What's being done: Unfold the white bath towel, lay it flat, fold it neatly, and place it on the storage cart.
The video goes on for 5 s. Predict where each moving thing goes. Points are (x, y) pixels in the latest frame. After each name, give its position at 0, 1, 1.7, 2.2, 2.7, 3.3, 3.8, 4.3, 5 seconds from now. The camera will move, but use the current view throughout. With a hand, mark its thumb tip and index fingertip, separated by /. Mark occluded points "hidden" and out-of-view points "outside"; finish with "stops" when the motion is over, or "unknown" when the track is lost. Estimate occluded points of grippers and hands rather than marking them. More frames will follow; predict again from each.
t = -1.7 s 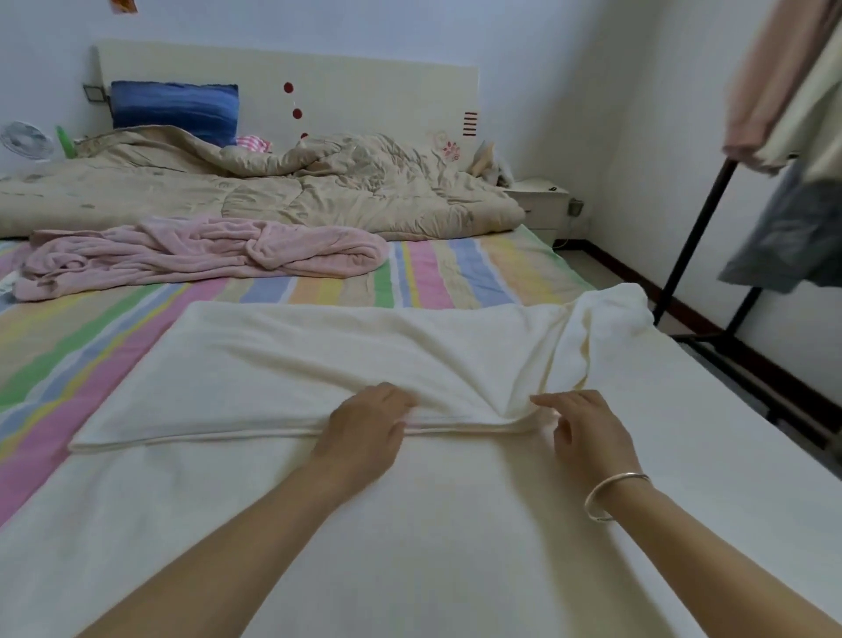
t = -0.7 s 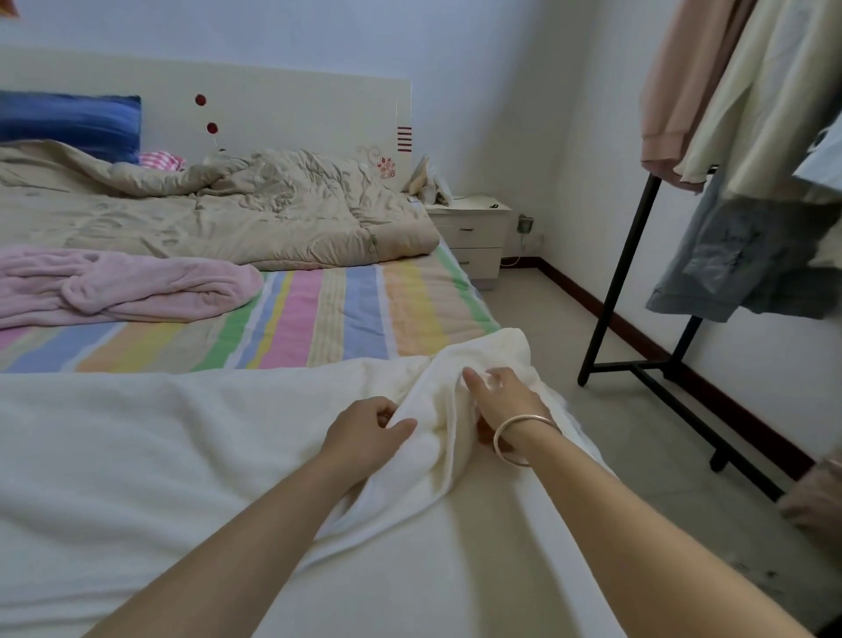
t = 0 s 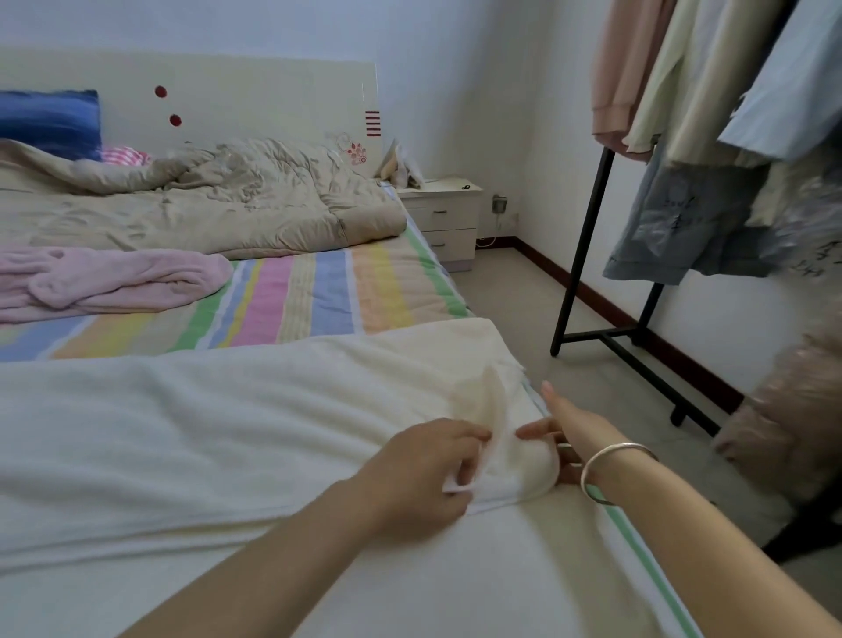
white bath towel: (283, 487) (268, 523) (338, 463) (328, 462) (249, 529) (172, 590) (100, 557) (82, 547) outside
left hand: (463, 494)/(459, 479) (230, 530)/(214, 528) (360, 369)/(358, 343) (347, 376)/(348, 351) (97, 518)/(117, 458) outside outside outside outside
right hand: (539, 385)/(521, 442) (553, 430)/(555, 420) (473, 321)/(484, 342) (484, 316)/(503, 312) (447, 410)/(485, 385) outside/(0, 582) outside outside outside

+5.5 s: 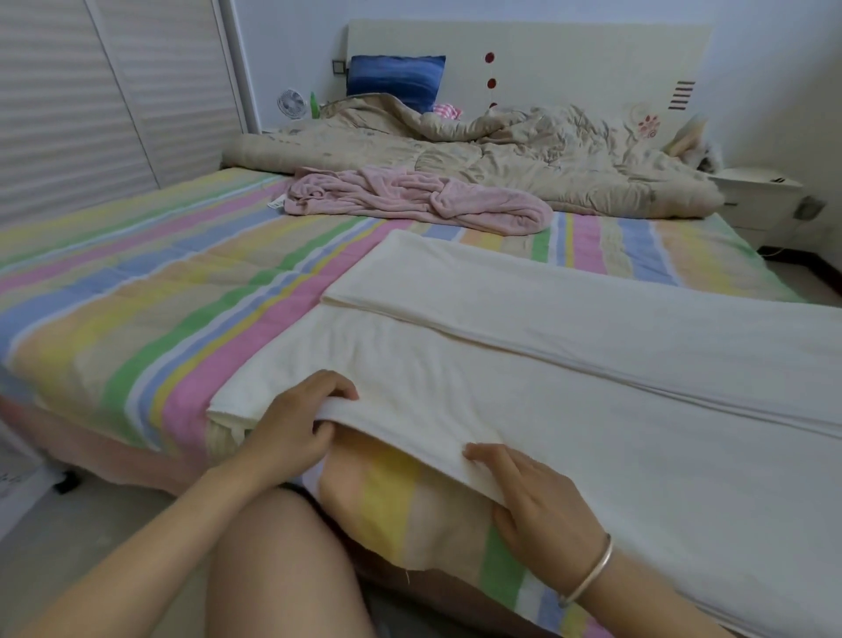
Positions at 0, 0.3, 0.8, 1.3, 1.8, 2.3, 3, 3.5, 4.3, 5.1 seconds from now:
white bath towel: (566, 395) (560, 360) (551, 315) (530, 322) (558, 311) (547, 298) (620, 323) (616, 331) (625, 332) (622, 339)
left hand: (322, 421)/(354, 399) (347, 357)/(365, 342) (402, 225)/(406, 220) (405, 274)/(394, 243) (398, 264)/(394, 252) (498, 287)/(492, 282) (718, 353)/(741, 324) (748, 340)/(729, 312) (741, 324)/(715, 319) (767, 374)/(740, 347)
right hand: (502, 504)/(470, 454) (614, 422)/(597, 404) (617, 245)/(622, 251) (581, 296)/(581, 289) (478, 290)/(483, 274) (544, 307)/(543, 311) outside outside outside outside

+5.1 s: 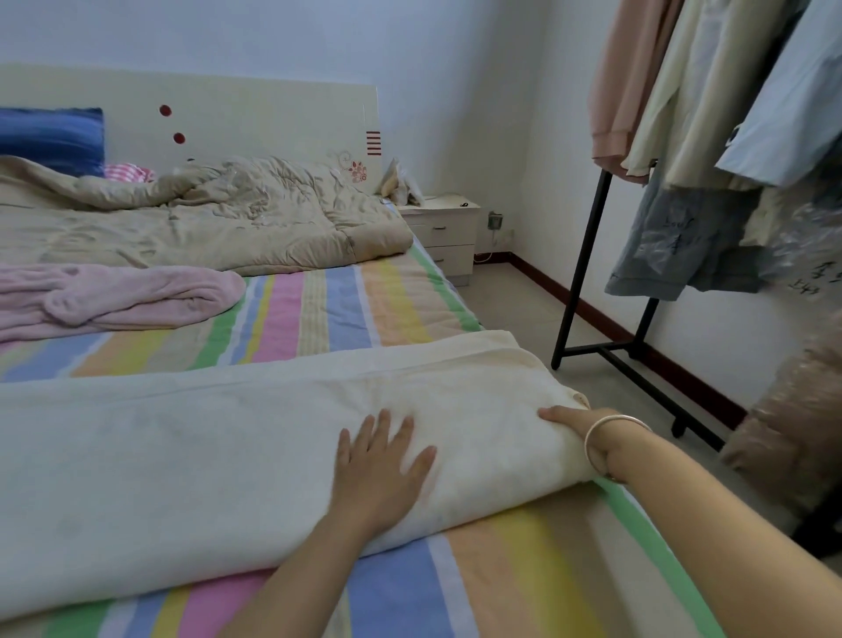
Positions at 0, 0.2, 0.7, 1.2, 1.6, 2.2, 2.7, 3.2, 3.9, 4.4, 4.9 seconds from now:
white bath towel: (276, 460) (231, 457) (74, 457) (61, 465) (78, 479) (67, 486) (90, 475) (115, 465) (204, 437) (223, 434) (223, 421)
left hand: (427, 446)/(408, 412) (360, 411)/(380, 402) (67, 497)/(98, 485) (159, 410)/(168, 444) (211, 413)/(180, 379) outside outside outside (164, 519)/(160, 523) (182, 544)/(217, 513) (158, 477)/(181, 462)
right hand: (535, 413)/(568, 422) (491, 353)/(515, 352) (133, 461)/(183, 449) (276, 426)/(326, 371) (256, 439)/(304, 372) (80, 488)/(152, 420) (91, 506)/(153, 438) (109, 463)/(163, 419) (268, 363)/(311, 393) (243, 329)/(253, 340) (222, 299)/(248, 312)

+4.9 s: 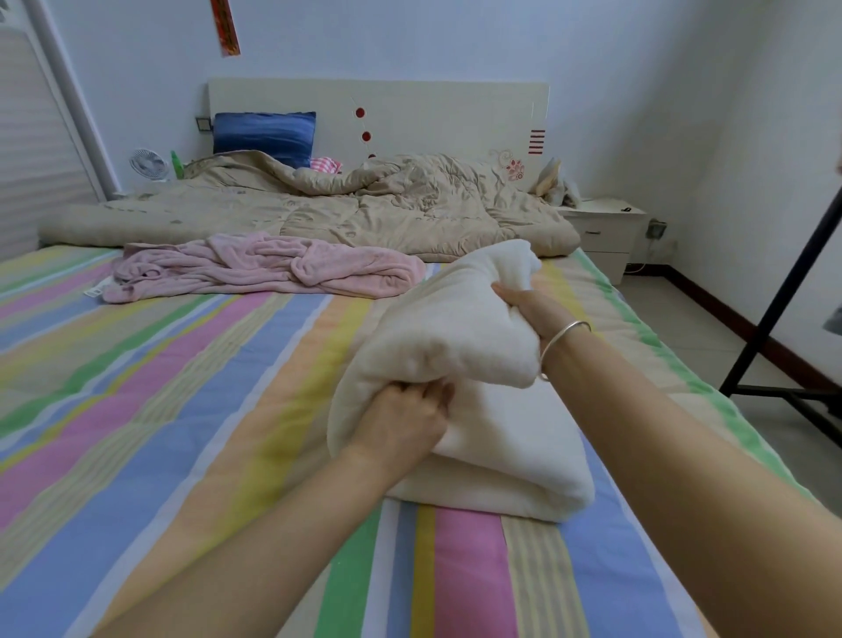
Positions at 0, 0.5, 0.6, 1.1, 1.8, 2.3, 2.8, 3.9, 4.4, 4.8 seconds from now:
white bath towel: (467, 381) (443, 381) (440, 375) (474, 399) (466, 411) (456, 405) (447, 449) (381, 480) outside outside
left hand: (425, 413)/(430, 406) (355, 531)/(392, 449) (378, 507)/(412, 428) (411, 345)/(424, 335) (426, 402)/(411, 362) (360, 385)/(294, 383) (406, 399)/(380, 367) (286, 457)/(285, 477) unknown
right hand: (483, 283)/(487, 297) (444, 283)/(448, 268) (465, 282)/(466, 260) (539, 382)/(586, 354) (501, 344)/(548, 340) (523, 351)/(559, 390) (484, 444)/(523, 518) (455, 435)/(505, 446) outside unknown

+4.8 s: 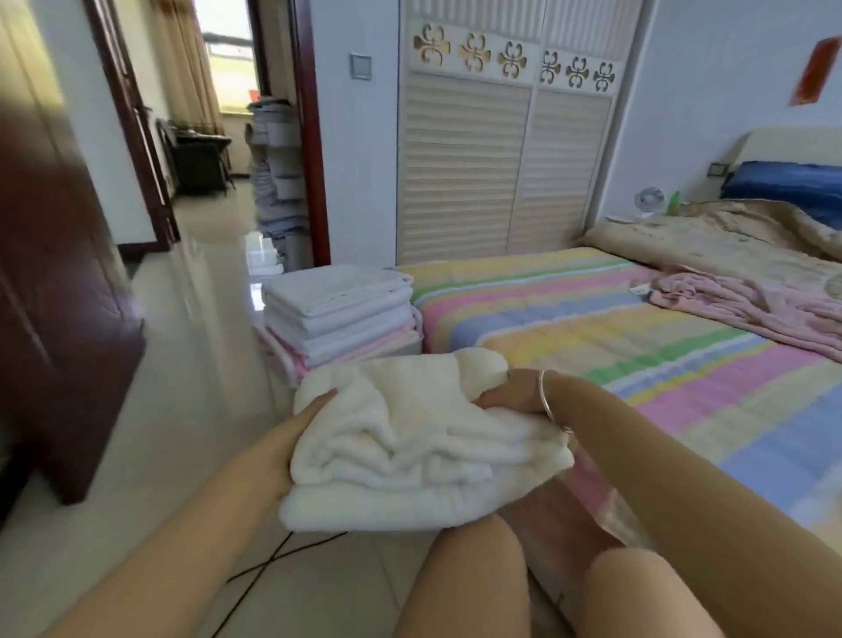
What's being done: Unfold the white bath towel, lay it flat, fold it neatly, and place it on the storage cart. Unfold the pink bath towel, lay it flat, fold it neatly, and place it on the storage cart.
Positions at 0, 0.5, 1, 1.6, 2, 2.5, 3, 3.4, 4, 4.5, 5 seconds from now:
white bath towel: (486, 444) (400, 453) (347, 455) (337, 439) (331, 434) (328, 426) (320, 420) (327, 432) (327, 432) hidden hidden

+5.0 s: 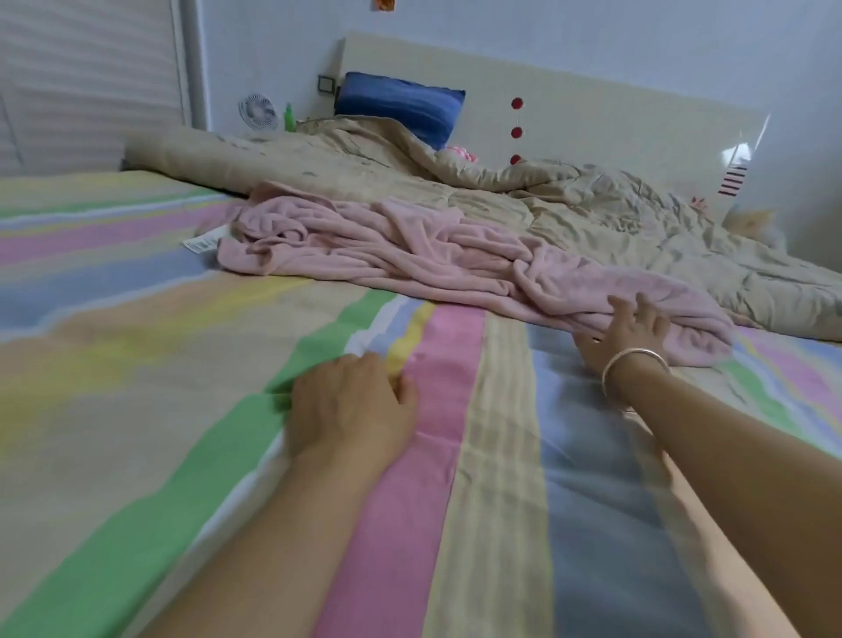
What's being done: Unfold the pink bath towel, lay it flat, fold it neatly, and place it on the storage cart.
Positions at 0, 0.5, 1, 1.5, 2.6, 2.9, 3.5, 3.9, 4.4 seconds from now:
pink bath towel: (460, 260) (489, 267) (579, 254) hidden hidden hidden hidden hidden hidden
left hand: (406, 362)/(379, 379) (396, 363)/(368, 384) (414, 406)/(423, 436) outside unknown
right hand: (580, 329)/(618, 296) (541, 317)/(549, 320) (521, 512)/(536, 500) unknown

